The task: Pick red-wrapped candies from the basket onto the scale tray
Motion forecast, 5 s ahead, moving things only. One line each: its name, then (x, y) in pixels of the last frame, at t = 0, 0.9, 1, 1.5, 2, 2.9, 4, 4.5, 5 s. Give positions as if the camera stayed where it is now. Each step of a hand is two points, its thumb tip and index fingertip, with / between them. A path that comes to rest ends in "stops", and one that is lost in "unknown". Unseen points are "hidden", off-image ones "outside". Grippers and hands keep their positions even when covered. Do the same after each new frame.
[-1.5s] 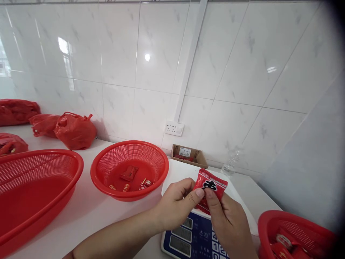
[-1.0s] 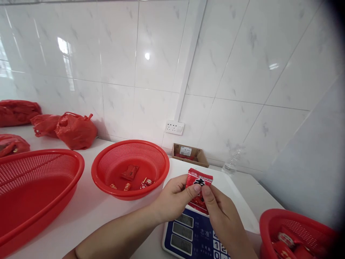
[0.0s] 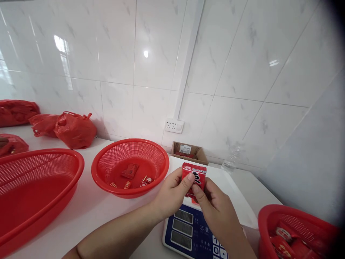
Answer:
red candy packet with black character and white stripe: (194, 180) (208, 184) (204, 186) (200, 186) (200, 185) (198, 190) hidden (198, 186) (198, 186)
left hand: (195, 174)/(198, 180) (186, 167)/(189, 171) (187, 167)/(189, 171) (188, 168)/(190, 172) (189, 169)/(192, 174) (191, 171)/(193, 175) (192, 172)/(195, 177) (187, 169)/(192, 174) (187, 171)/(194, 176)
right hand: (192, 183)/(191, 191) (216, 182)/(212, 182) (212, 184)/(208, 185) (202, 187)/(202, 179) (196, 186)/(197, 179) (193, 193)/(193, 179) (187, 192)/(186, 182) (243, 202)/(240, 189) unknown

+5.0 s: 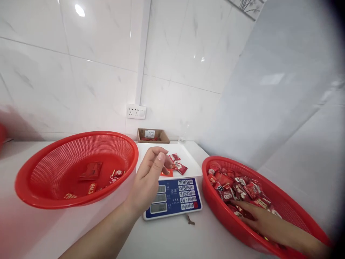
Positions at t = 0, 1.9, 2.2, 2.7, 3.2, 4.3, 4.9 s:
red candy packet with black character and white stripe: hidden hidden hidden hidden (225, 188) (171, 156) (172, 160)
left hand: (162, 152)/(167, 155) (177, 161)/(179, 168) (177, 162)/(179, 167) (180, 165)/(182, 171) (194, 183)/(192, 180) (170, 152)/(168, 158) (163, 151)/(168, 156)

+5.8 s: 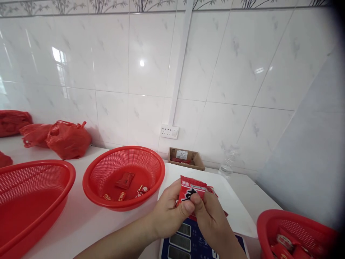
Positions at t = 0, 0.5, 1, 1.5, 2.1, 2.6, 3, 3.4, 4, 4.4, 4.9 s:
red candy packet with black character and white stripe: (191, 196) (189, 192) (189, 192) (190, 191) (190, 192) (189, 190) (189, 194) (189, 193) (196, 198) (196, 199) (198, 192)
left hand: (194, 199)/(207, 187) (190, 193)/(202, 185) (190, 193)/(195, 191) (182, 186)/(192, 191) (198, 202)/(199, 189) (192, 194)/(199, 192) (194, 193)/(201, 193) (192, 189)/(199, 193) (186, 187)/(203, 197) (187, 189)/(206, 195) (194, 198)/(194, 201)
right hand: (190, 190)/(187, 211) (189, 188)/(189, 205) (188, 186)/(190, 205) (184, 190)/(184, 201) (182, 190)/(181, 203) (190, 189)/(189, 207) (185, 190)/(187, 208) (182, 199)/(182, 206) (187, 196)/(180, 199) (188, 195)/(179, 193) (190, 191)/(187, 205)

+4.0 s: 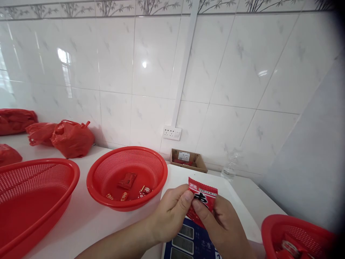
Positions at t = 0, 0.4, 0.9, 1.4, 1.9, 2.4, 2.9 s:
left hand: (192, 189)/(208, 199) (192, 190)/(211, 197) (200, 199)/(199, 202) (191, 194)/(193, 202) (188, 197)/(196, 204) (193, 218)/(210, 212) (196, 214)/(213, 215)
right hand: (192, 198)/(184, 201) (193, 196)/(183, 194) (195, 192)/(192, 206) (190, 200)/(186, 208) (191, 204)/(184, 202) (195, 212)/(185, 205) (195, 211)/(186, 209)

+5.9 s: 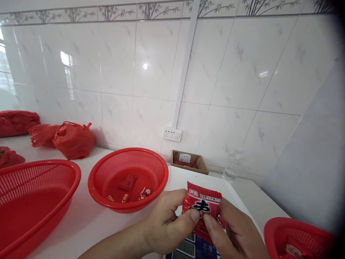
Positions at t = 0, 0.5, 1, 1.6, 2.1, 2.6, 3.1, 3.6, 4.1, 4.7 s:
red candy packet with black character and white stripe: (202, 209) (202, 215) (204, 215) (196, 214) (204, 213) (213, 202) (216, 204) (219, 211) (220, 218) (220, 218)
left hand: (200, 212)/(206, 219) (200, 216)/(215, 223) (202, 212)/(218, 216) (198, 198)/(200, 210) (194, 197)/(204, 211) (211, 212)/(203, 215) (218, 223)/(207, 220) (214, 223)/(199, 231) (217, 232)/(212, 244) (217, 234)/(206, 245)

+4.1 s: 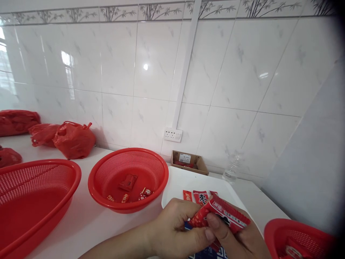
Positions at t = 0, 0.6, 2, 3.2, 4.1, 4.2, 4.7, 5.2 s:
red candy packet with black character and white stripe: (220, 218) (220, 219) (215, 213) (212, 211) (214, 211) (214, 211) (200, 203) (195, 206)
left hand: (217, 232)/(212, 244) (218, 234)/(206, 245) (208, 227)/(212, 236) (203, 214)/(200, 228) (201, 213)/(201, 229) (201, 212)/(204, 227) (201, 208)/(210, 210) (199, 202)/(213, 214)
right hand: (205, 213)/(198, 209) (206, 218)/(202, 224) (203, 215)/(193, 219) (201, 217)/(191, 213) (202, 212)/(190, 209) (202, 211)/(191, 213) (200, 206)/(192, 212) (199, 219)/(194, 225)

